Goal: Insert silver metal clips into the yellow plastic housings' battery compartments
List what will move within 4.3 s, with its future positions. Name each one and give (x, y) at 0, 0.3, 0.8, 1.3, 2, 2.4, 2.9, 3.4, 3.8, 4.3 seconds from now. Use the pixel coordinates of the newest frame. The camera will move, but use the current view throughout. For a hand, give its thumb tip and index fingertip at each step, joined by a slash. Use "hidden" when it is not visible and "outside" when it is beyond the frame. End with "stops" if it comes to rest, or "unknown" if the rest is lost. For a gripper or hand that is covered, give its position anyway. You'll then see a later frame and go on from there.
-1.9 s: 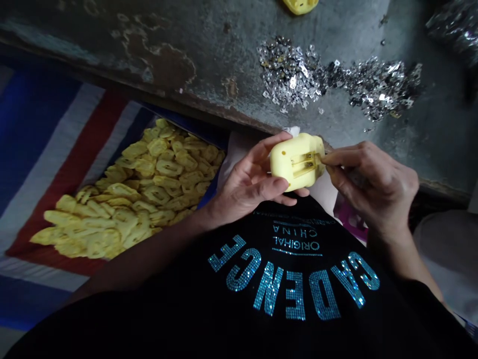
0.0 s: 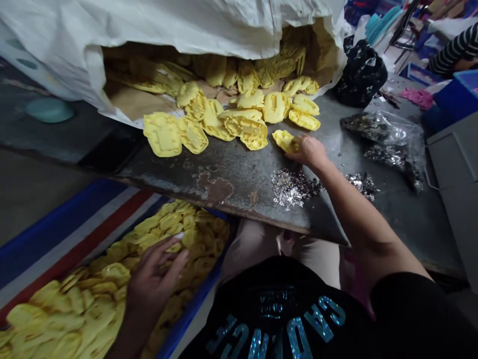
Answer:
yellow plastic housing: (286, 143) (290, 201) (314, 243) (316, 246) (309, 252) (308, 251) (307, 251) (310, 254) (329, 267) (349, 301)
silver metal clip: hidden hidden hidden (346, 232) (332, 241) (330, 242) (328, 241) (327, 245) hidden hidden
right hand: (283, 152)/(292, 147) (310, 201)/(306, 206) (359, 221)/(354, 218) (348, 234)/(347, 235) (333, 249)/(328, 250) (335, 249)/(331, 247) (338, 248)/(331, 243) (335, 246)/(334, 230) (328, 260)/(332, 236) (342, 273)/(350, 251)

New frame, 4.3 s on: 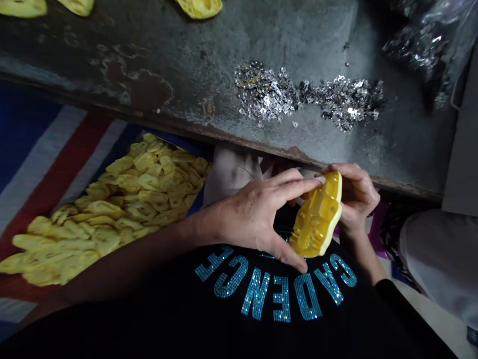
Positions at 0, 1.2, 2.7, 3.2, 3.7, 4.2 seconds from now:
yellow plastic housing: (317, 214) (258, 161) (248, 158) (266, 174) (270, 185) (268, 187)
silver metal clip: hidden hidden (296, 161) (284, 167) (285, 173) (283, 175)
left hand: (303, 271)/(331, 185) (249, 175)/(247, 153) (242, 157)/(241, 156) (265, 170)/(261, 173) (271, 180)/(266, 181) (269, 184)/(266, 183)
right hand: (318, 194)/(331, 170) (299, 155)/(300, 147) (301, 160)/(301, 162) (285, 170)/(289, 169) (281, 178)/(293, 170) (279, 177)/(295, 174)

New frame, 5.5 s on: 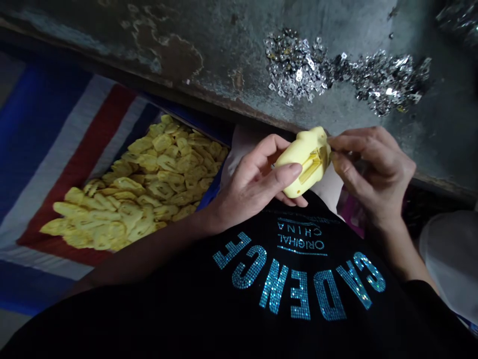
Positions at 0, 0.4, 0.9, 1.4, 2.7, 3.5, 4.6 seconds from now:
yellow plastic housing: (302, 163) (314, 161) (355, 188) (331, 169) (278, 143) (278, 142) (301, 160)
left hand: (309, 165)/(297, 160) (327, 195)/(312, 171) (344, 248)/(363, 172) (310, 223)/(337, 151) (261, 151)/(273, 113) (260, 153)/(273, 111) (290, 162)/(312, 123)
right hand: (328, 156)/(322, 147) (314, 168)/(322, 133) (360, 189)/(385, 155) (332, 167)/(351, 135) (333, 110)/(328, 115) (331, 115)/(326, 110) (324, 162)/(314, 160)

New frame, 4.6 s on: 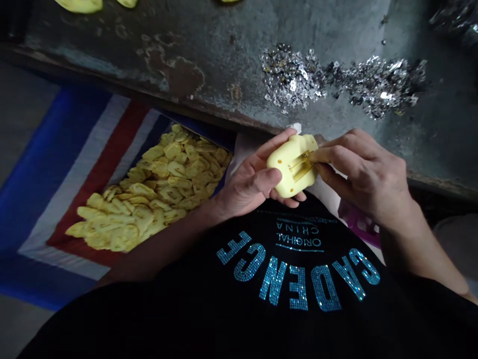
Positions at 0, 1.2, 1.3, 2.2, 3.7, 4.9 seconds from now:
yellow plastic housing: (293, 166) (304, 163) (308, 163) (300, 143) (328, 172) (320, 169)
silver metal clip: (308, 157) (321, 155) (322, 155) hidden (341, 175) (332, 170)
left hand: (279, 168)/(304, 130) (288, 176)/(307, 119) (293, 182)/(310, 120) (284, 146)/(290, 115) (311, 228)/(330, 150) (311, 223)/(318, 149)
right hand: (316, 167)/(306, 165) (330, 170)/(320, 157) (332, 170)/(321, 159) (355, 154)/(349, 149) (339, 180)/(341, 137) (331, 173)/(341, 175)

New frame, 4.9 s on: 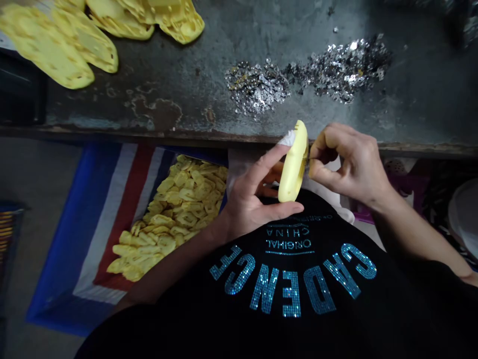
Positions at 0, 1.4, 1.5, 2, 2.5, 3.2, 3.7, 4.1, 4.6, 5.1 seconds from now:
yellow plastic housing: (294, 164) (292, 158) (295, 158) (297, 157) (294, 159) (295, 158) (323, 169) (335, 171) hidden hidden
silver metal clip: (308, 162) (301, 159) (303, 158) (315, 153) (312, 153) (311, 157) hidden hidden hidden hidden
left hand: (299, 217)/(285, 146) (302, 209)/(283, 139) (305, 207)/(288, 138) (302, 198)/(293, 134) (302, 198)/(294, 137) (301, 191)/(290, 133) (332, 222)/(336, 140) (331, 228)/(339, 166) unknown
right hand: (308, 165)/(317, 165) (300, 164)/(305, 167) (299, 161)/(306, 165) (308, 160)/(324, 159) (304, 161)/(321, 158) (308, 163)/(312, 137) (318, 171)/(329, 128) (329, 174)/(353, 128) (294, 23)/(293, 8) outside

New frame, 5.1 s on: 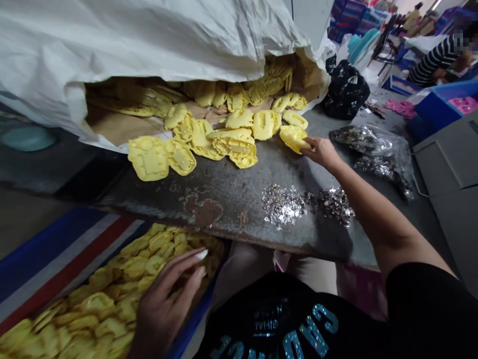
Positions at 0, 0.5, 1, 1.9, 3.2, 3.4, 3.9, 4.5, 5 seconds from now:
yellow plastic housing: (294, 139) (312, 290) (301, 273) (307, 273) (303, 271) (306, 274) (312, 291) (314, 298) (314, 296)
silver metal clip: hidden hidden hidden hidden (329, 232) (330, 250) (330, 265) (332, 269) (332, 270)
left hand: (210, 263)/(209, 254) (300, 273)/(293, 262) (294, 270)/(282, 260) (296, 268)/(287, 257) (295, 271)/(286, 256) (298, 276)/(289, 257) (306, 298)/(295, 270) (308, 305)/(299, 276) (307, 304)/(298, 274)
right hand: (295, 148)/(304, 150) (334, 291)/(323, 274) (345, 236)/(341, 235) (339, 235)/(338, 232) (333, 239)/(329, 238) (333, 256)/(331, 256) (336, 273)/(332, 273) (339, 278)/(328, 275) (341, 279)/(331, 274)

